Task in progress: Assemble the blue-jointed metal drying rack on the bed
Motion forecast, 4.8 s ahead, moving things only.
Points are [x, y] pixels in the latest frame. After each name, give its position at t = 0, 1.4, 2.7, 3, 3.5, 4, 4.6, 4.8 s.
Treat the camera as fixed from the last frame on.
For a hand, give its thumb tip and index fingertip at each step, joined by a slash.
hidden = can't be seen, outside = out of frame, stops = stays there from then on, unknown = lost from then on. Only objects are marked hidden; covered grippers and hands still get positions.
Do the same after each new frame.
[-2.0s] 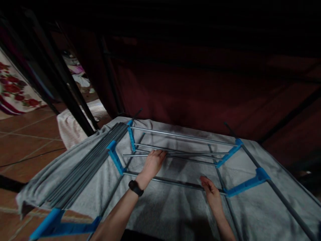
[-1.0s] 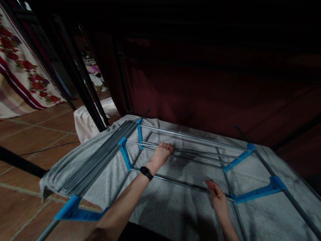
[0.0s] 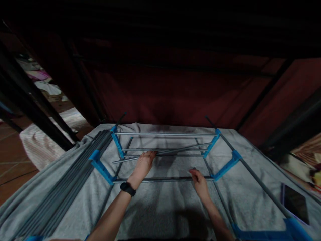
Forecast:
thin gray metal rod: [165, 152] [162, 148] [161, 146] [161, 147] [161, 145] [162, 145] [165, 147] [165, 146]
left hand: [151, 158]/[157, 153] [158, 152]/[158, 149] [159, 149]/[159, 146] [160, 149]/[160, 148] [160, 147]/[160, 145] [159, 147]/[159, 147] stops

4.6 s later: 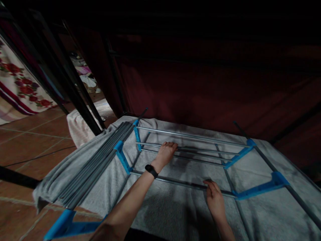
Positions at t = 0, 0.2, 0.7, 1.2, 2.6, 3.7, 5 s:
thin gray metal rod: [183, 148] [183, 147] [184, 145] [184, 145] [180, 151] [187, 156] [186, 147]
left hand: [177, 150]/[176, 149] [176, 150]/[176, 149] [177, 146]/[177, 146] [177, 146]/[177, 146] [173, 150]/[176, 148] [157, 153]/[159, 147] [139, 138]/[137, 133]
right hand: [209, 190]/[203, 183] [209, 190]/[203, 182] [208, 190]/[203, 183] [208, 189]/[203, 183] [192, 152]/[188, 148] [196, 162]/[191, 158] [191, 152]/[187, 147]

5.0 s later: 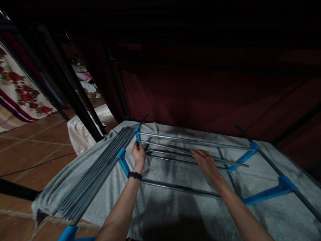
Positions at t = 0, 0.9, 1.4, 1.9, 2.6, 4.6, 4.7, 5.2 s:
thin gray metal rod: [190, 152] [191, 150] [186, 149] [187, 150] [187, 153] [190, 159] [190, 160] [182, 162]
left hand: [141, 144]/[139, 138] [141, 144]/[139, 139] [142, 143]/[141, 141] [142, 143]/[142, 141] [142, 147]/[138, 138] [145, 155]/[140, 146] [148, 157]/[146, 147] [160, 163]/[165, 160]
right hand: [194, 156]/[190, 152] [194, 155]/[189, 150] [193, 154]/[189, 150] [192, 154]/[188, 150] [193, 157]/[189, 153] [192, 162]/[189, 159] [191, 163]/[189, 160] [196, 167]/[191, 164]

